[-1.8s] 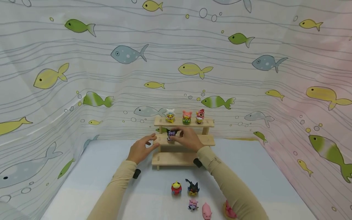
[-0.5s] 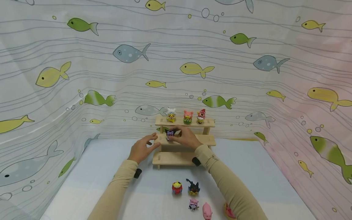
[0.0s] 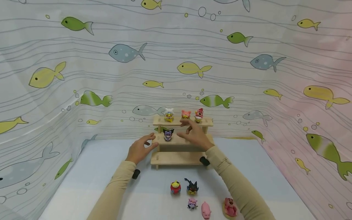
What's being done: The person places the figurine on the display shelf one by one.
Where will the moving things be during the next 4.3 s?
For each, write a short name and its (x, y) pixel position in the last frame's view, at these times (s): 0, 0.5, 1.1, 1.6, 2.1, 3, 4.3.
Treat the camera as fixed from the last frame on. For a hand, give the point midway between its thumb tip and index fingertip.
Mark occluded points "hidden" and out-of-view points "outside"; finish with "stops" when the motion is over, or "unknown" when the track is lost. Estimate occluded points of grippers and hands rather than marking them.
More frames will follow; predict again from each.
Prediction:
yellow figurine with black hood: (192, 188) (192, 188) (192, 188) (192, 188) (192, 188) (193, 188) (194, 177)
right hand: (176, 128) (182, 139) (190, 163) (192, 178) (191, 188) (189, 191) (190, 178)

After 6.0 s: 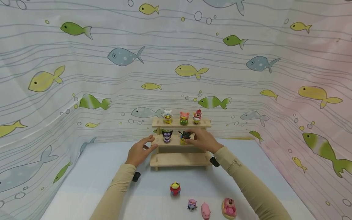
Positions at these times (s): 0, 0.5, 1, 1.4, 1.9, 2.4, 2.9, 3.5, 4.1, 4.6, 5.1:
right hand: (182, 138) (179, 137) (179, 136) (179, 136) (183, 133) (188, 135) (180, 153) (173, 173) (172, 183) (171, 187) (170, 189)

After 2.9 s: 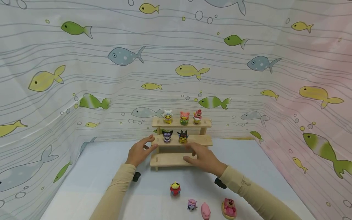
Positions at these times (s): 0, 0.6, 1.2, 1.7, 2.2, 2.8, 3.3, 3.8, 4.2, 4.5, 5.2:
red figurine with yellow top: (175, 189) (175, 189) (175, 189) (175, 189) (175, 188) (175, 188) (176, 185) (184, 171) (192, 156) (197, 147) (198, 135)
right hand: (180, 153) (173, 173) (172, 183) (171, 187) (170, 190) (170, 189) (171, 185) (180, 172) (189, 156) (194, 146) (195, 133)

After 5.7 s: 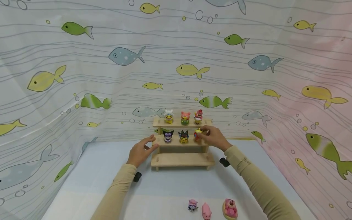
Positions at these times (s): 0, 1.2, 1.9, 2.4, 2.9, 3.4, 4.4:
left hand: (153, 142) (149, 153) (154, 162) stops
right hand: (195, 133) (202, 136) (213, 165) (222, 185) (224, 204) (225, 209) (225, 208)

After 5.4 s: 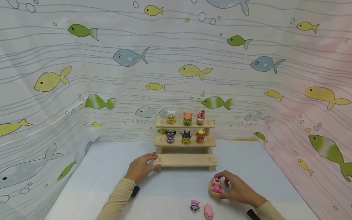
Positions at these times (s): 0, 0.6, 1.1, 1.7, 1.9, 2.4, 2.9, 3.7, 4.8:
pink bear figurine on tan base: (216, 186) (201, 171) (185, 165) (171, 158) (169, 157) stops
right hand: (212, 188) (197, 174) (181, 167) (168, 160) (166, 158) (165, 160) (165, 159) (172, 158) (201, 181)

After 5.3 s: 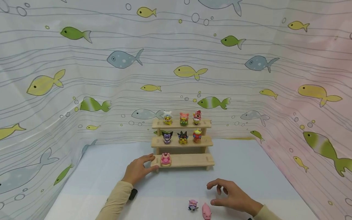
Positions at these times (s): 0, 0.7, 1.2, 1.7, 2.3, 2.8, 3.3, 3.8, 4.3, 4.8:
pink pig figurine: (206, 211) (206, 211) (206, 212) (206, 212) (206, 210) (206, 200) (203, 186) (199, 173) (192, 163) (186, 159)
right hand: (207, 196) (206, 208) (204, 211) (203, 212) (202, 211) (202, 201) (199, 187) (196, 174) (188, 165) (182, 160)

